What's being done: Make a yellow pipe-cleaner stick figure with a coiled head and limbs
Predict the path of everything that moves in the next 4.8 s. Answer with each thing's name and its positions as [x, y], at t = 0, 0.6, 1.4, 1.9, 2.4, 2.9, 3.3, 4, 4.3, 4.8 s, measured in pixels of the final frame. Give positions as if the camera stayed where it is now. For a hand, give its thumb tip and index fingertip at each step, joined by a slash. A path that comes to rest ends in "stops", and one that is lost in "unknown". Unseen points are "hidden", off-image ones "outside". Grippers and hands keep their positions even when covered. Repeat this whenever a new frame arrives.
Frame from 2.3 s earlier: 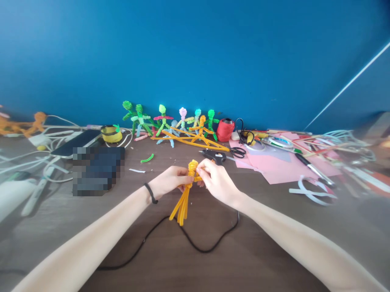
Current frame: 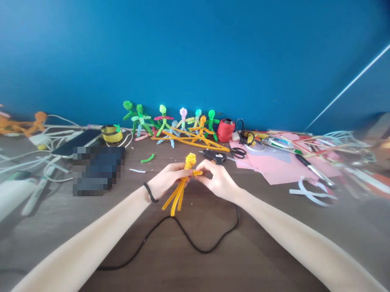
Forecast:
yellow pipe-cleaner stick figure: [184, 179] [183, 178] [183, 177] [184, 175] [184, 175] [183, 179] [186, 171] [183, 167] [193, 170] [194, 168]
left hand: [194, 171]/[196, 175] [196, 172]/[193, 174] [195, 171]/[195, 174] [196, 172]/[197, 171] [195, 172]/[193, 175] [195, 173]/[191, 179] [192, 171]/[191, 169] [187, 169]/[181, 164] [192, 175]/[189, 168] [189, 173]/[192, 167]
right hand: [196, 177]/[197, 176] [196, 177]/[196, 175] [198, 171]/[197, 169] [198, 170]/[201, 171] [195, 174]/[196, 175] [196, 177]/[195, 181] [198, 172]/[198, 174] [200, 172]/[196, 165] [194, 173]/[194, 164] [196, 171]/[192, 161]

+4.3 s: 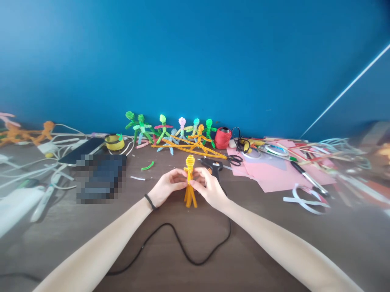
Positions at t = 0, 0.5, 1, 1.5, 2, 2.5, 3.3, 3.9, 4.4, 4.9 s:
yellow pipe-cleaner stick figure: [190, 179] [191, 177] [193, 175] [194, 178] [191, 179] [187, 179] [182, 172] stops
long yellow pipe cleaner: hidden hidden hidden hidden hidden hidden [192, 146] [183, 132] [230, 153] [262, 222]
left hand: [189, 185]/[186, 177] [186, 182]/[189, 176] [189, 170]/[188, 168] [194, 173]/[192, 171] [195, 173]/[194, 171] [191, 174]/[191, 172] [184, 166]/[181, 165] stops
right hand: [191, 182]/[191, 173] [193, 180]/[190, 171] [194, 178]/[194, 170] [197, 173]/[195, 175] [198, 175]/[194, 180] [197, 175]/[193, 181] [198, 149]/[197, 150] [181, 131]/[179, 134] [223, 143]/[225, 144] [234, 201]/[239, 201]

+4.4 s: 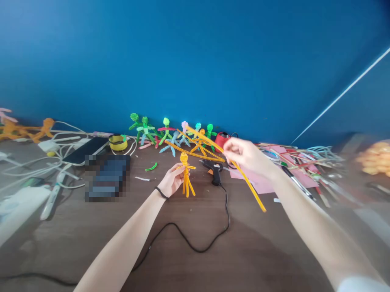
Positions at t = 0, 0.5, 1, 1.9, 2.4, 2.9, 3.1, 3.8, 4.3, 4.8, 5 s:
yellow pipe-cleaner stick figure: [186, 173] [186, 173] [189, 172] [193, 174] [192, 175] [194, 182] [196, 186] [196, 185] [198, 189] stops
long yellow pipe cleaner: [232, 160] [257, 219] [201, 180] [200, 169] [198, 170] [205, 176] [248, 188] [245, 183] [246, 186] stops
left hand: [186, 168]/[186, 166] [186, 170]/[185, 167] [190, 171]/[187, 167] [193, 170]/[193, 169] [193, 170]/[192, 170] [197, 176]/[197, 175] [200, 179]/[200, 178] [200, 177]/[200, 178] [200, 182]/[200, 180] [201, 185]/[199, 184] [201, 184]/[200, 186]
right hand: [226, 150]/[228, 152] [233, 202]/[237, 202] [204, 182]/[204, 184] [197, 173]/[196, 173] [195, 174]/[197, 173] [201, 180]/[201, 181] [203, 175]/[201, 178] [202, 175]/[201, 175] [200, 178]/[205, 179] stops

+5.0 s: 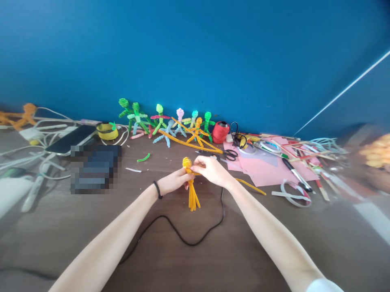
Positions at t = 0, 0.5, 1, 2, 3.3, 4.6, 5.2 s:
long yellow pipe cleaner: [240, 180] [242, 181] [251, 186] [249, 187] [236, 178] [233, 178] [241, 179]
left hand: [194, 176]/[193, 179] [196, 174]/[193, 178] [197, 174]/[193, 178] [191, 170]/[193, 170] [191, 169]/[194, 166] stops

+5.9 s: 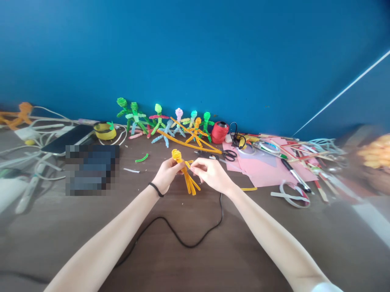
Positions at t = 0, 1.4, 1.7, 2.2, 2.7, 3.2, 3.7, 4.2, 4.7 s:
yellow pipe-cleaner stick figure: [185, 171] [186, 179] [186, 180] [184, 175] [184, 175] [184, 180] [181, 171] [183, 179] [183, 176]
long yellow pipe cleaner: [243, 190] [241, 181] [236, 174] [235, 173] [247, 187] [238, 177] [234, 178] [245, 183] [238, 176]
left hand: [188, 163]/[186, 165] [191, 173]/[192, 173] [193, 174]/[196, 170] [189, 167]/[188, 168] [188, 167]/[188, 167] [191, 172]/[191, 173] [186, 163]/[185, 164] [189, 172]/[189, 171] [189, 169]/[189, 170]

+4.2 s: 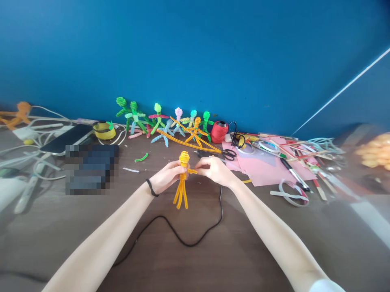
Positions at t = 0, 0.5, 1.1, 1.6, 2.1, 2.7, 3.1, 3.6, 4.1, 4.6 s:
long yellow pipe cleaner: [245, 182] [237, 174] [250, 190] [236, 173] [235, 172] [192, 169] [196, 171] [195, 170] [195, 170] [246, 179]
left hand: [189, 171]/[189, 170] [189, 168]/[188, 169] [186, 164]/[185, 163] [192, 176]/[194, 174] [187, 167]/[187, 168] [186, 166]/[186, 164] [189, 173]/[190, 172] [192, 170]/[191, 171] [192, 174]/[191, 177] [188, 164]/[186, 166]

